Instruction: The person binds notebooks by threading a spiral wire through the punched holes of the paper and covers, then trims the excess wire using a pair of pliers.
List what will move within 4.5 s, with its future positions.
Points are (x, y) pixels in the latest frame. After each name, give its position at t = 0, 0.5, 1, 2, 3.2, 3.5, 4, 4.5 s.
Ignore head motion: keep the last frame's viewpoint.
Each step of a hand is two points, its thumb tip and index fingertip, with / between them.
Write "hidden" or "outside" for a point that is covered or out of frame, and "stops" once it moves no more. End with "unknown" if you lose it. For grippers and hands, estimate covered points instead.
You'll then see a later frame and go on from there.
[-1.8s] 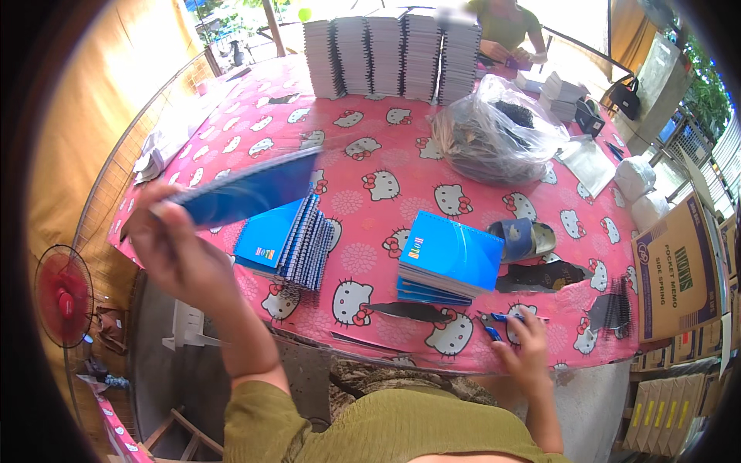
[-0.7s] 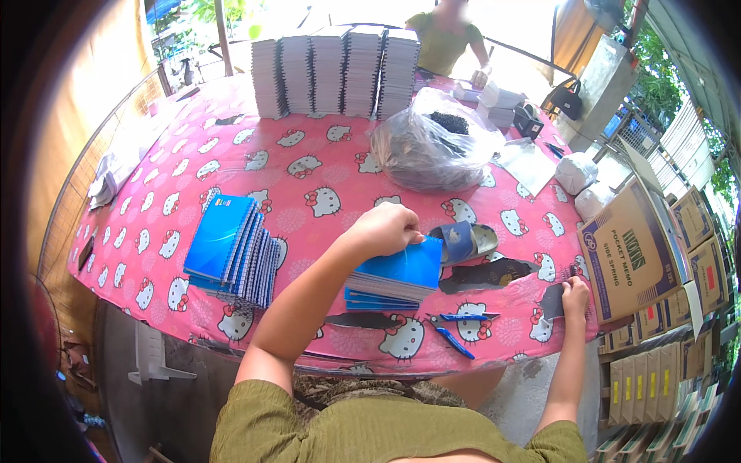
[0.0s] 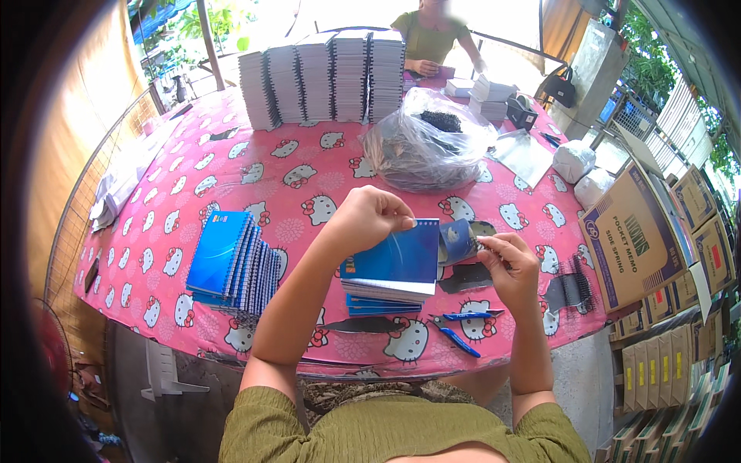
blue slide sandal: (462, 238) (462, 238) (462, 238) (464, 237) (454, 204) (445, 238) stops
blue notebook: (394, 253) (413, 257) (410, 260) (408, 258) (400, 260) (403, 257) stops
black spiral wire: (476, 243) (474, 243) (460, 248) (475, 266) (474, 255) (482, 263) (476, 261) (474, 255)
left hand: (408, 225)/(406, 220) (416, 240)/(418, 229) (420, 250)/(418, 239) (418, 260)/(411, 234) (410, 257)/(401, 240) (411, 258)/(404, 237) (412, 259)/(410, 241) (416, 259)/(421, 235)
right hand: (480, 252)/(481, 237) (465, 257)/(471, 240) (457, 255)/(453, 245) (488, 240)/(479, 217) (480, 219)/(480, 201) (479, 233)/(476, 220) (457, 260)/(459, 241) (458, 264)/(463, 247)

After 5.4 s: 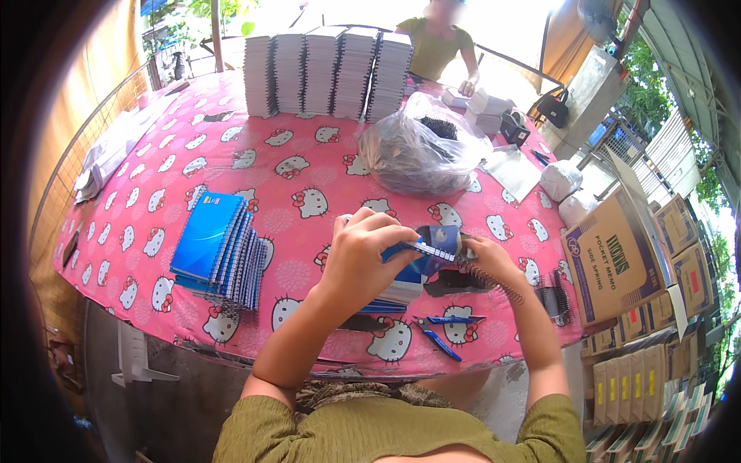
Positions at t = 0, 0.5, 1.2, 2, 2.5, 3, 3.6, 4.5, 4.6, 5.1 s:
blue slide sandal: (445, 243) (444, 219) (416, 200) (448, 235) stops
blue notebook: (408, 255) (410, 255) (395, 251) (386, 253) (395, 263) (206, 219) (206, 236) (200, 243) stops
black spiral wire: (489, 281) (472, 262) (402, 232) (421, 258) (421, 271) (235, 233) (231, 241) (227, 251) stops
left hand: (412, 255)/(412, 236) (413, 255)/(407, 228) (370, 232)/(358, 200) (400, 295)/(400, 288) (405, 305)/(402, 297) (163, 239)/(162, 258) (160, 252)/(168, 241) (153, 303)/(163, 261) (164, 303)/(168, 261) (169, 296)/(170, 264)
right hand: (466, 262)/(465, 241) (456, 240)/(458, 224) (435, 223)/(424, 196) (436, 342)/(450, 315) (432, 342)/(437, 314) (443, 344)/(457, 318) (251, 237)/(257, 214) (250, 178)/(233, 204) (244, 179)/(228, 205) (242, 182)/(228, 208)

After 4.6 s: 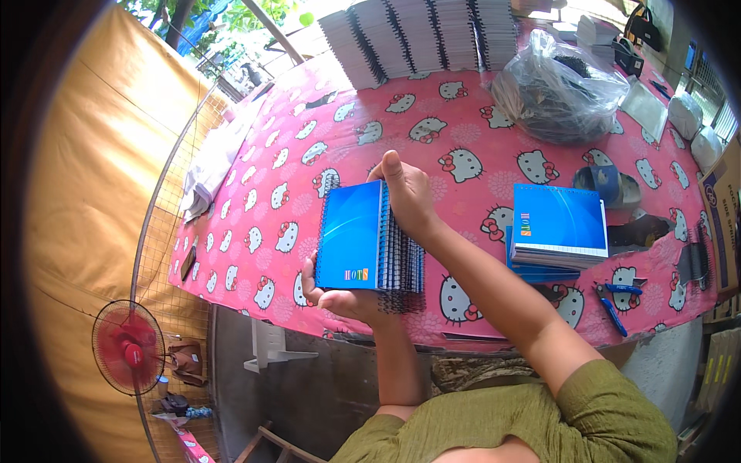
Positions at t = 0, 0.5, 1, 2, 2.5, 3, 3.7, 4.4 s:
blue notebook: (558, 219) (558, 219) (558, 219) (560, 223) (581, 213) (565, 221) (572, 219) (582, 220)
black spiral wire: hidden hidden hidden hidden hidden hidden (672, 223) (645, 211)
left hand: (315, 307)/(310, 259) (321, 299)/(314, 262) (315, 299)/(313, 259) (531, 230)/(489, 170) (518, 226)/(479, 173) (584, 227)/(587, 184) (594, 219)/(592, 201) (610, 221)/(607, 202)
right hand: (390, 154)/(372, 185) (390, 157)/(373, 188) (396, 164)/(383, 190) (594, 227)/(606, 212) (607, 221)/(619, 204) (582, 239)/(597, 215) (677, 228)/(682, 224) (644, 222)/(647, 203)

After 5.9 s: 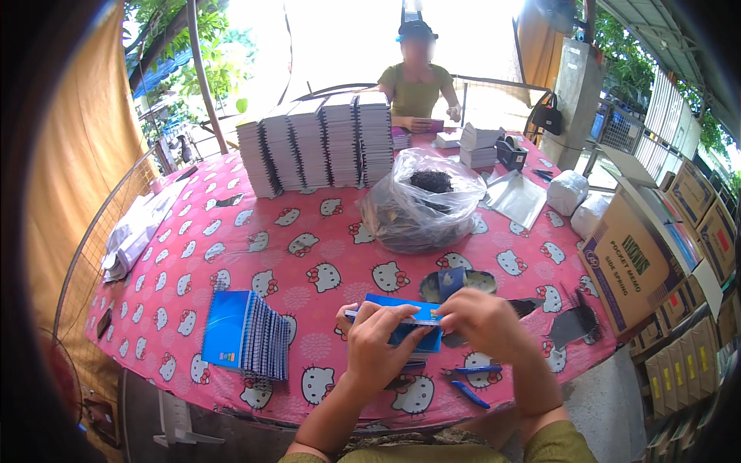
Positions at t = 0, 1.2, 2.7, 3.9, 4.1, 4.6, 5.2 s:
blue slide sandal: (457, 284) (452, 280) (463, 301) stops
blue notebook: (399, 325) (411, 321) (407, 327) (230, 325) (228, 329) (232, 322) (232, 322)
bunch of unbound blue notebooks: hidden hidden (411, 322) (411, 322) (411, 322) (415, 320) (432, 321)
black spiral wire: (442, 319) (432, 313) (433, 329) (250, 326) (248, 329) (251, 323) (251, 323)
left hand: (425, 329)/(415, 310) (427, 321)/(404, 305) (425, 359)/(418, 356) (244, 293)/(256, 276) (241, 294)/(249, 273) (366, 307)/(369, 298) (374, 327)/(376, 307)
right hand: (451, 311)/(450, 298) (470, 292)/(465, 276) (468, 396)/(477, 368) (476, 383)/(487, 361) (479, 374)/(489, 351) (445, 306)/(439, 314) (454, 306)/(450, 306)

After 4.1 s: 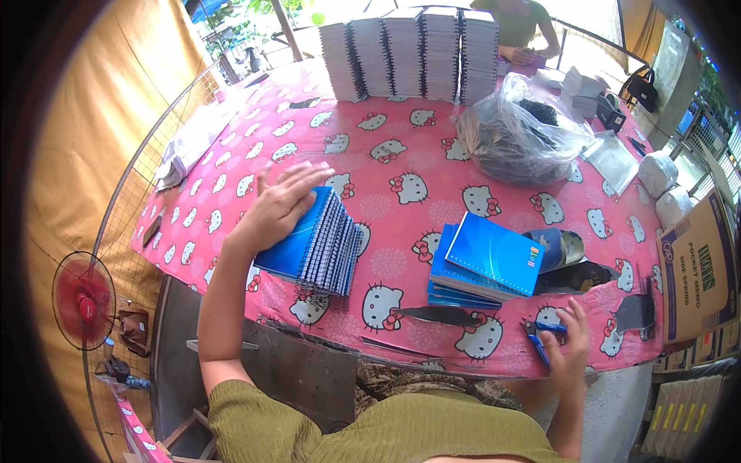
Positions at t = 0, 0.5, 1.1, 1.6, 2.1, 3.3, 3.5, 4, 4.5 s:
bunch of unbound blue notebooks: (493, 257) (498, 255) (515, 261) (517, 263) (520, 263) (485, 334) (485, 338) (495, 346) (541, 259)
left hand: (315, 195)/(327, 172) (453, 230)/(454, 220) (457, 253)/(460, 231) (472, 254)/(459, 235) (462, 251)/(457, 233) (466, 362)/(439, 298) (467, 359)/(439, 302) (474, 356)/(455, 317) (472, 306)/(408, 244)
right hand: (547, 332)/(561, 310) (534, 248)/(521, 256) (544, 251)/(535, 250) (543, 254)/(535, 252) (546, 254)/(538, 251) (481, 369)/(520, 308) (484, 364)/(525, 310) (500, 360)/(535, 313) (549, 274)/(543, 238)

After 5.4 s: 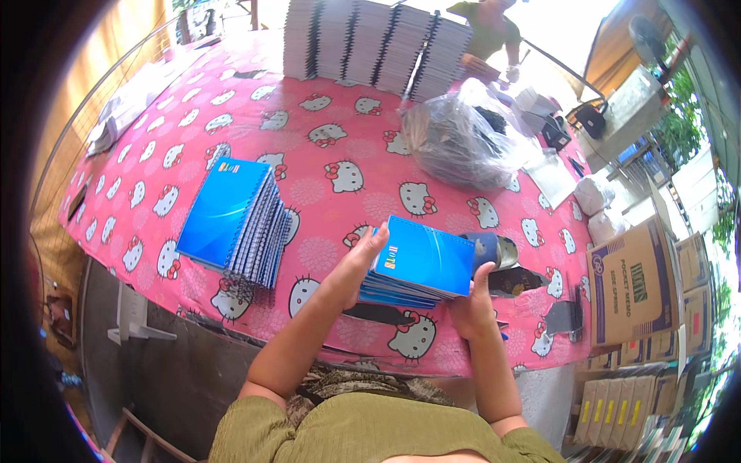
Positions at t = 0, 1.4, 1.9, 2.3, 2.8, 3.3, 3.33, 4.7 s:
blue slide sandal: (491, 250) (491, 250) (491, 250) (491, 250) (491, 250) (525, 223) (548, 229) (490, 240)
bunch of unbound blue notebooks: (424, 260) (440, 295) stops
blue notebook: (426, 253) (450, 253) (452, 256) (450, 255) (450, 256) (452, 258) stops
black spiral wire: hidden (513, 264) (505, 258) (509, 267) (517, 278) (514, 278) (514, 277) (468, 240)
left hand: (380, 226)/(380, 234) (462, 255)/(466, 243) (478, 259)/(463, 243) (467, 262)/(461, 245) (461, 265)/(458, 248) (470, 266)/(461, 239) (471, 266)/(462, 237) (437, 248)/(426, 229)
right hand: (489, 262)/(439, 261) (509, 279)/(515, 262) (505, 265)/(499, 254) (497, 269)/(504, 255) (517, 256)/(517, 239) (512, 250)/(514, 232) (519, 253)/(518, 235) (494, 263)/(504, 243)

